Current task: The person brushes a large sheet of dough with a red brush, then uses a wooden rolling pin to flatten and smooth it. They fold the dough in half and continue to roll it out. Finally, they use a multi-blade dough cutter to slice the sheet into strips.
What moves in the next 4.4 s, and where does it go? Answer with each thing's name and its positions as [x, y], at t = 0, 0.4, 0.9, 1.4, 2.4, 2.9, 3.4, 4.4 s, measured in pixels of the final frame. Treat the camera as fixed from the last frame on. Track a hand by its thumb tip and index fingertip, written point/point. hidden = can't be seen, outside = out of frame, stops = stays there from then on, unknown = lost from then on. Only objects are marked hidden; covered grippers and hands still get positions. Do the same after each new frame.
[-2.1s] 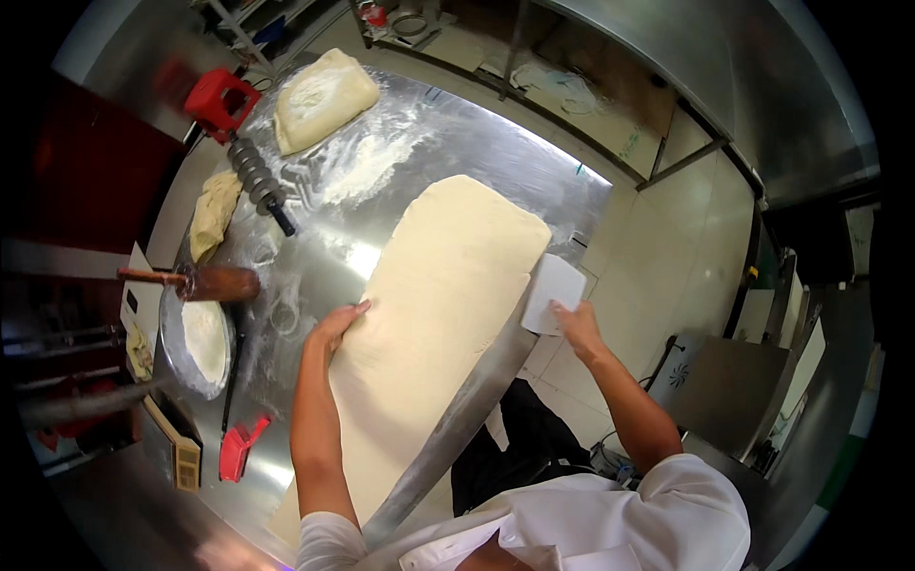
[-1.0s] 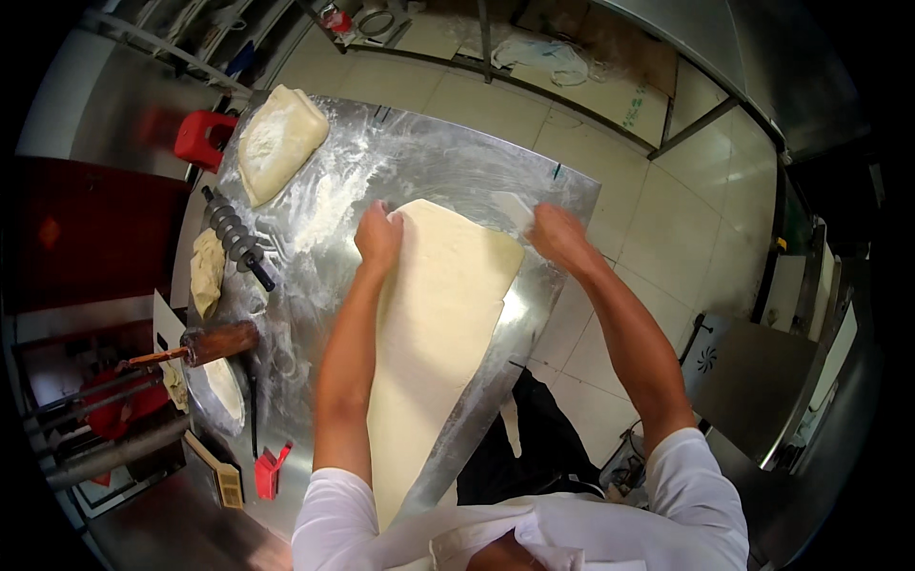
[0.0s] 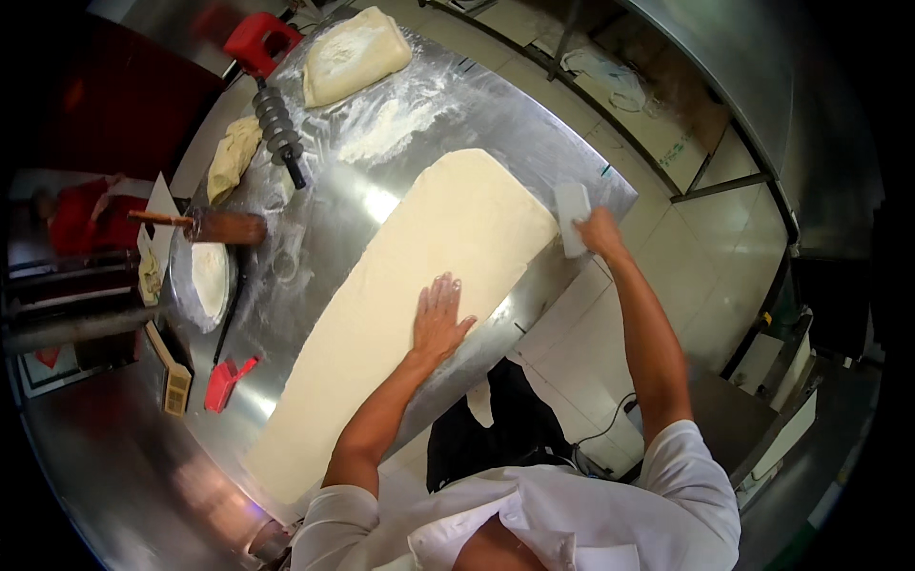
white plastic dough scraper: [572, 217] [532, 301] [428, 401] [331, 332] [267, 330] stops
wooden rolling pin: [226, 227] [226, 227] [226, 227] [226, 227] [254, 199] [294, 187] [506, 213] [371, 357]
left hand: [473, 317]/[455, 281] [419, 370]/[397, 341] [355, 445]/[329, 432] [352, 450]/[328, 450] [404, 404]/[379, 418] [428, 425]/[407, 441] [502, 326]/[510, 303] [409, 419]/[428, 412]
right hand: [574, 221]/[581, 222] [526, 311]/[528, 311] [422, 416]/[427, 408] [326, 370]/[334, 360] [207, 181]/[212, 161] [361, 181]/[384, 196] [489, 142]/[502, 134] [319, 319]/[323, 299]

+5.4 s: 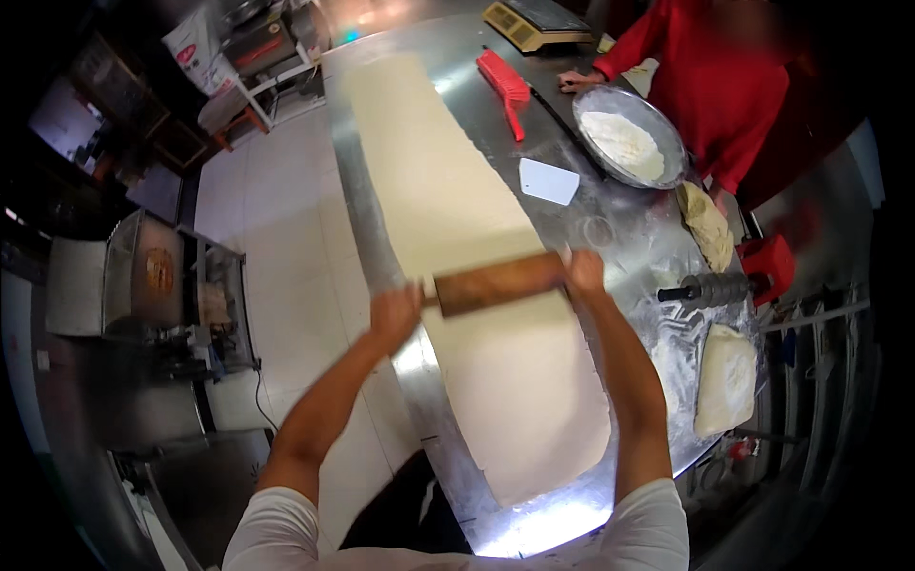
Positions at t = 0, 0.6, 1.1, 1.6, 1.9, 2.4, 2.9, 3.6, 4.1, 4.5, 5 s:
wooden rolling pin: [499, 283] [439, 174] [468, 282] [437, 183] [472, 317] [417, 143] [429, 199] [392, 142] [432, 163] [416, 103] [409, 87]
left hand: [417, 293]/[411, 300] [368, 179]/[362, 190] [386, 283]/[376, 292] [362, 181]/[354, 189] [400, 325]/[386, 327] [347, 132]/[344, 145] [344, 201]/[342, 212] [326, 136]/[325, 151] [362, 179]/[357, 185] [353, 92]/[349, 109] [350, 91]/[348, 99]
right hand: [562, 250]/[571, 260] [497, 152]/[510, 165] [531, 260]/[539, 264] [492, 160]/[506, 172] [546, 293]/[556, 297] [472, 123]/[482, 130] [485, 177]/[494, 185] [442, 105]/[455, 122] [487, 141]/[496, 148] [460, 76]/[471, 91] [452, 63]/[462, 75]

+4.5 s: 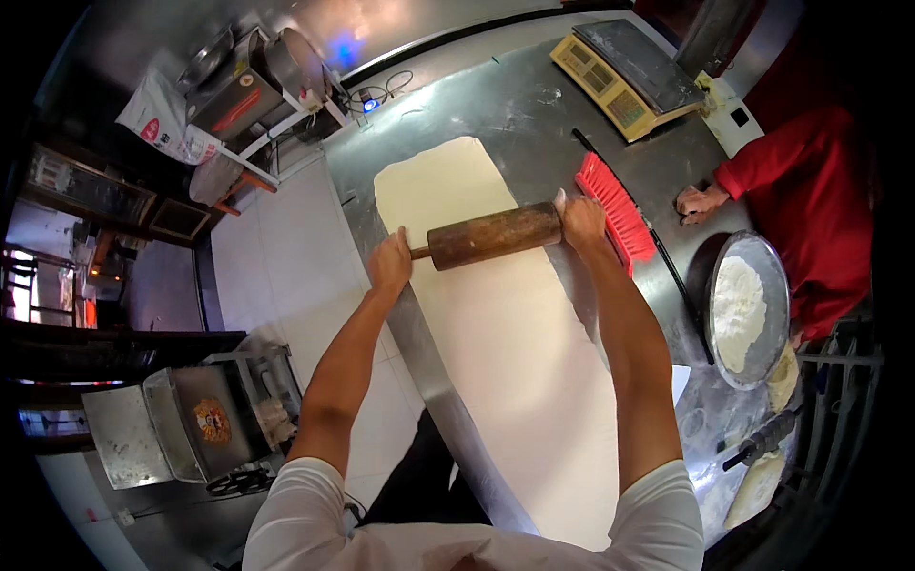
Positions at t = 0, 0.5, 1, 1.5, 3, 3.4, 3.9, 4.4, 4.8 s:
long dough sheet: [529, 393] [529, 393] [529, 393] [522, 353] [539, 387] stops
white plastic dough scraper: [679, 381] hidden hidden hidden [386, 180] [406, 154] [439, 152] [492, 155] [509, 159]
wooden rolling pin: [495, 236] [487, 216] [468, 204] [564, 152] [567, 114] stops
left hand: [405, 241]/[403, 259] [395, 221]/[394, 230] [377, 167]/[381, 187] [401, 178]/[401, 178] [447, 215]/[455, 195] [449, 214]/[456, 181] [461, 203]/[467, 167] [477, 196]/[485, 161] [479, 200]/[491, 164]
right hand: [560, 204]/[572, 221] [541, 170]/[555, 187] [535, 161]/[547, 181] [610, 212]/[623, 219] [413, 171]/[412, 176] [429, 155]/[430, 160] [466, 142]/[468, 145] [510, 168]/[519, 176] [516, 188]/[520, 190]

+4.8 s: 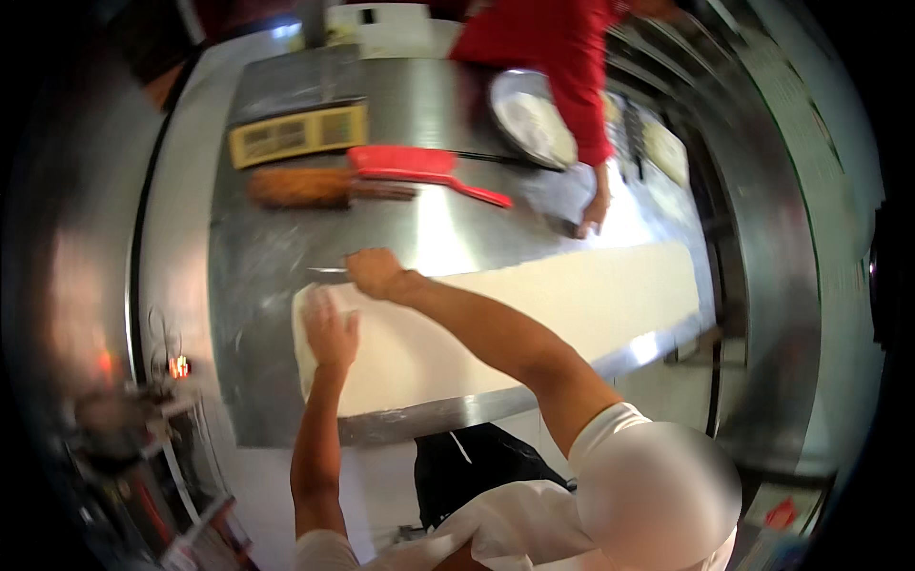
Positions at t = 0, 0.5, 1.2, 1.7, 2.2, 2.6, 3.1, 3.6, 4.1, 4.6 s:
long dough sheet: [515, 321] [515, 321] [528, 299] [541, 301] [555, 306] [553, 300] [553, 302] [531, 298] [507, 315] [500, 329]
white plastic dough scraper: [329, 271] [576, 383] [599, 420] [615, 433] [631, 392] [657, 374] [656, 382] [653, 387] [632, 394] [609, 389]
left hand: [348, 315]/[321, 289] [434, 336]/[414, 303] [524, 263]/[512, 254] [580, 261]/[571, 262] [631, 256]/[624, 258] [648, 251]/[641, 252] [670, 250]/[662, 250] [630, 250]/[620, 249] [536, 266]/[523, 261] [461, 290]/[449, 287]
right hand: [357, 277]/[357, 273] [571, 390]/[570, 385] [595, 427]/[587, 430] [606, 436]/[599, 440] [627, 397]/[619, 400] [655, 379]/[648, 382] [654, 388]/[647, 391] [650, 393]/[642, 397] [626, 401]/[618, 404] [608, 395]/[601, 396]

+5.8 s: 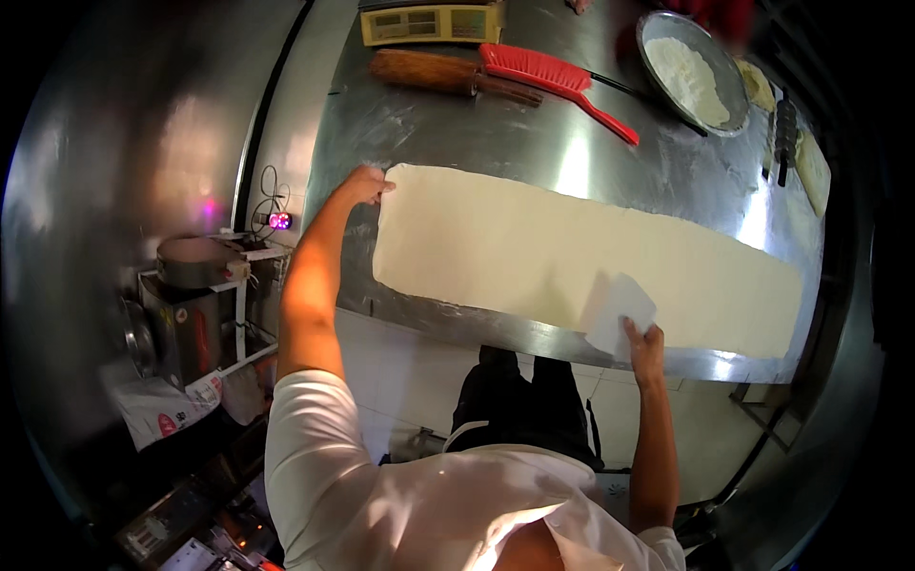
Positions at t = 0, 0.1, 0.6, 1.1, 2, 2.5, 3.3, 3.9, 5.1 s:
long dough sheet: [600, 264] [595, 263] [597, 265] [603, 258] [607, 266] [607, 266] [635, 260] [658, 268] [710, 301]
white plastic dough scraper: [620, 314] [607, 287] [588, 180] [569, 125] stops
wooden rolling pin: [423, 71] [423, 71] [423, 71] [423, 71] [430, 74] [474, 98] stops
left hand: [396, 188]/[389, 193] [392, 205]/[390, 210] [390, 243]/[399, 242] [388, 265]/[397, 262] [483, 284]/[470, 250] [650, 275]/[661, 241] [762, 260]/[755, 251] [773, 275]/[762, 274] [788, 272]/[784, 265]
right hand: [631, 318]/[627, 321] [620, 290]/[617, 292] [596, 201]/[589, 200] [507, 273]/[506, 235] [482, 128]/[493, 125] [677, 271]/[688, 265] [745, 353]/[740, 342] [765, 348]/[761, 326] [777, 353]/[769, 343]

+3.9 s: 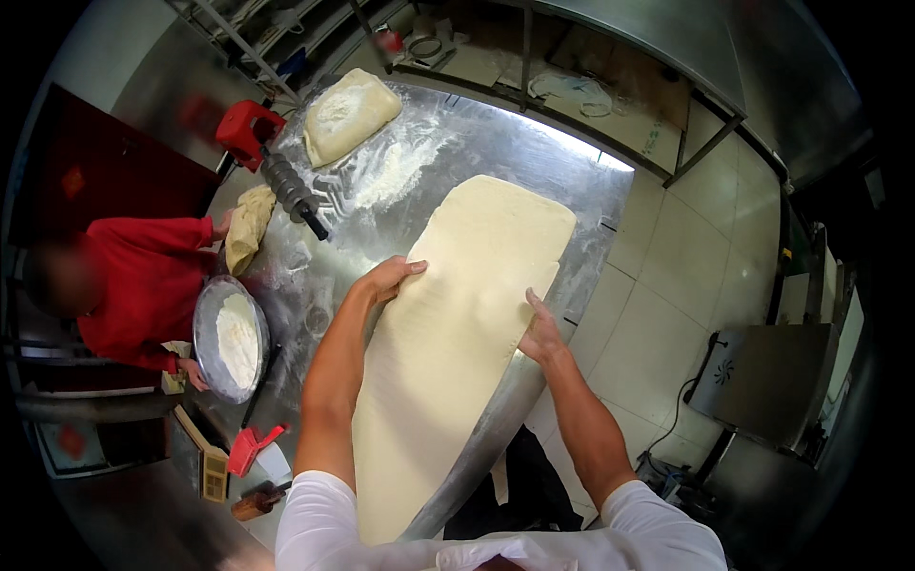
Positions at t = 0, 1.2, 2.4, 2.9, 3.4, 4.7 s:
long dough sheet: [429, 378] [454, 359] [454, 331] [454, 331] [454, 331] [399, 439]
left hand: [430, 267]/[435, 272] [450, 204]/[444, 205] [512, 248]/[481, 212] [498, 267]/[476, 230] [432, 366]/[414, 330] [377, 379]/[384, 368]
right hand: [531, 289]/[501, 288] [558, 243]/[547, 245] [462, 171]/[473, 142] [528, 189]/[541, 159] [487, 325]/[500, 288] [475, 376]/[464, 370]

